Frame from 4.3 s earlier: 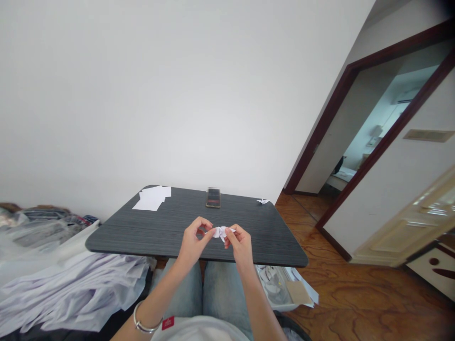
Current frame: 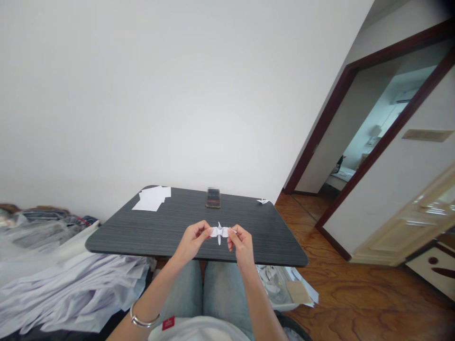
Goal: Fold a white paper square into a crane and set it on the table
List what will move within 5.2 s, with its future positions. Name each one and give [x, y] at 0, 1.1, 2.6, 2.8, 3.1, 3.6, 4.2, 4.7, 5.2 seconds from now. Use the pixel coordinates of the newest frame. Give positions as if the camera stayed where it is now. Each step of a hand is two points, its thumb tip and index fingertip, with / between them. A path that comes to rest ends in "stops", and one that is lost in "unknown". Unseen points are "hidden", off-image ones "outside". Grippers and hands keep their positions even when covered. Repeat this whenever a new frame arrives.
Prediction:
white paper crane: [220, 232] [217, 231] [223, 234] [221, 234] [219, 235] [215, 237] [235, 230] [267, 221] [272, 213]
left hand: [213, 229]/[210, 238] [209, 223]/[208, 230] [213, 230]/[211, 230] [216, 234]/[215, 226] [214, 231]/[214, 228] [213, 229]/[212, 231] [205, 223]/[208, 224] [200, 222]/[202, 223] [198, 222]/[199, 222]

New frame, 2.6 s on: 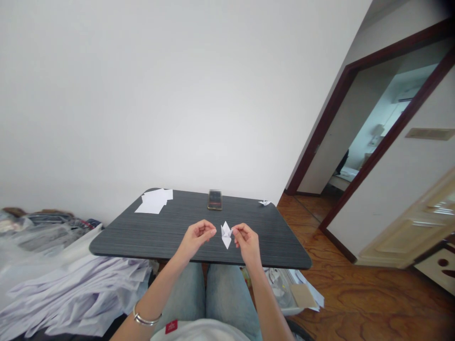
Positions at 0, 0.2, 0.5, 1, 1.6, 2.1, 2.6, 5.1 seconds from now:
white paper crane: [226, 235] [224, 235] [222, 236] [219, 238] [238, 231] [270, 222] [274, 214] [269, 205]
left hand: [217, 231]/[215, 231] [220, 235]/[219, 228] [218, 232]/[217, 229] [216, 230]/[215, 232] [209, 224]/[211, 225] [203, 223]/[206, 225] stops
right hand: [233, 229]/[232, 231] [231, 230]/[230, 232] [229, 231]/[228, 235] [227, 234]/[227, 238] [246, 230]/[245, 234] [276, 222]/[275, 224] [281, 214]/[279, 216] [273, 206]/[275, 205]

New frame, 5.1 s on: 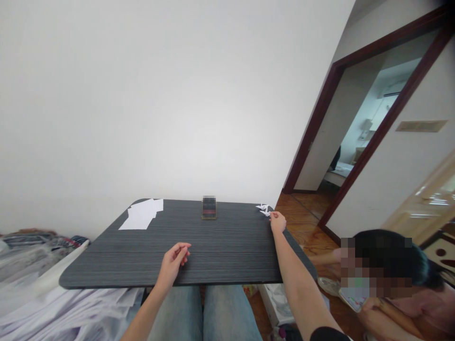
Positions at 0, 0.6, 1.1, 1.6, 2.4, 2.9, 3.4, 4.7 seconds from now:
left hand: [189, 248]/[191, 247] [188, 248]/[190, 246] [187, 247]/[190, 246] [183, 249]/[186, 248] [146, 252]/[149, 243] [131, 237]/[128, 234] [136, 236]/[131, 235] [140, 234]/[133, 226]

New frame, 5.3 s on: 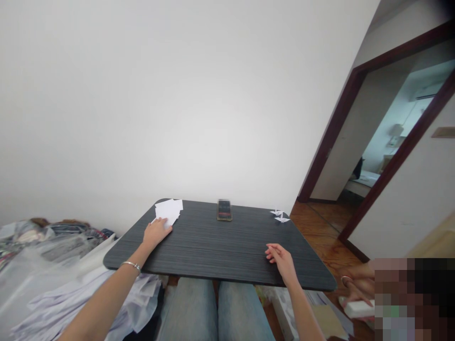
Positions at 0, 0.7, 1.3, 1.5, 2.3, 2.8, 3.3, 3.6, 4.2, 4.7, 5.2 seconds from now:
white paper square: [164, 221] [170, 217] [220, 249] [226, 249] [230, 250] [230, 252] [230, 249] [231, 248] [230, 245] [232, 247] [234, 250]
left hand: [170, 226]/[167, 220] [167, 224]/[171, 220] [210, 255]/[218, 250] [216, 254]/[222, 252] [217, 253]/[224, 250] [215, 252]/[218, 247] [215, 252]/[218, 250] [216, 254]/[218, 250] [216, 251]/[214, 254] [223, 253]/[221, 251] [227, 251]/[222, 256]
right hand: [269, 247]/[267, 246] [271, 247]/[268, 246] [273, 247]/[270, 245] [270, 251]/[268, 250] [240, 258]/[237, 252] [246, 257]/[243, 251] [242, 262]/[240, 256] [242, 261]/[240, 255] [243, 255]/[242, 258] [247, 254]/[249, 261] [250, 254]/[250, 264]

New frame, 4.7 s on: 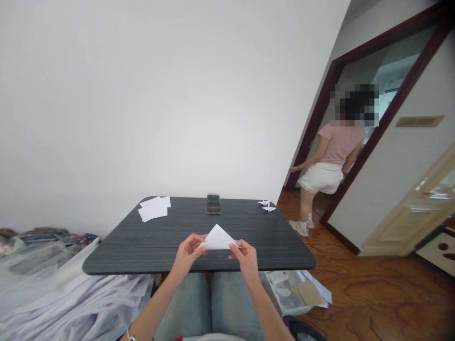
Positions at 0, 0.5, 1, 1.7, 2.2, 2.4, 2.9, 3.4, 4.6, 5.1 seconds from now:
white paper square: [218, 240] [218, 242] [219, 248] [216, 249] [215, 250] [214, 251] stops
left hand: [207, 247]/[205, 244] [209, 243]/[205, 249] [215, 248]/[213, 238] [212, 242]/[213, 245] [216, 246]/[214, 248] [217, 246]/[216, 246] [217, 246]/[215, 243] [215, 243]/[213, 241] stops
right hand: [231, 244]/[233, 251] [233, 244]/[233, 253] [233, 247]/[236, 255] [235, 245]/[232, 245] [234, 244]/[231, 247] [233, 244]/[232, 248] [232, 245]/[231, 249] [232, 244]/[232, 249] [242, 240]/[237, 244] [240, 240]/[236, 244]

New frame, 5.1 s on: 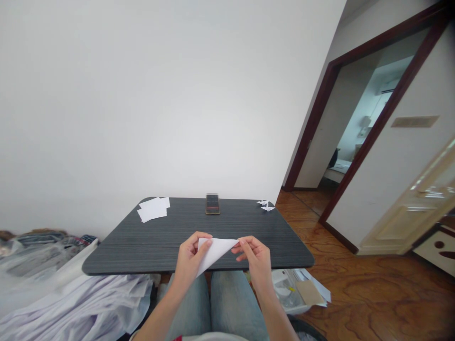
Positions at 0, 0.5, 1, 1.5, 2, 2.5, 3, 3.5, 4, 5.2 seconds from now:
white paper square: [213, 251] [213, 251] [214, 252] [213, 252] [215, 253] [213, 252] [214, 253] [215, 251] [218, 258] [211, 237]
left hand: [213, 241]/[212, 239] [213, 241]/[212, 241] [214, 243]/[213, 242] [214, 243]/[213, 242] [216, 244]/[215, 243] [214, 242]/[212, 242] [217, 244]/[216, 243] [215, 241]/[214, 240] [221, 248]/[218, 245] [209, 236]/[205, 244]
right hand: [241, 238]/[237, 242] [239, 239]/[236, 245] [242, 238]/[237, 246] [236, 240]/[234, 246] [240, 239]/[237, 246] [245, 236]/[240, 242] [234, 241]/[233, 247] [231, 243]/[229, 243] [229, 244]/[229, 249] [221, 252]/[219, 253]

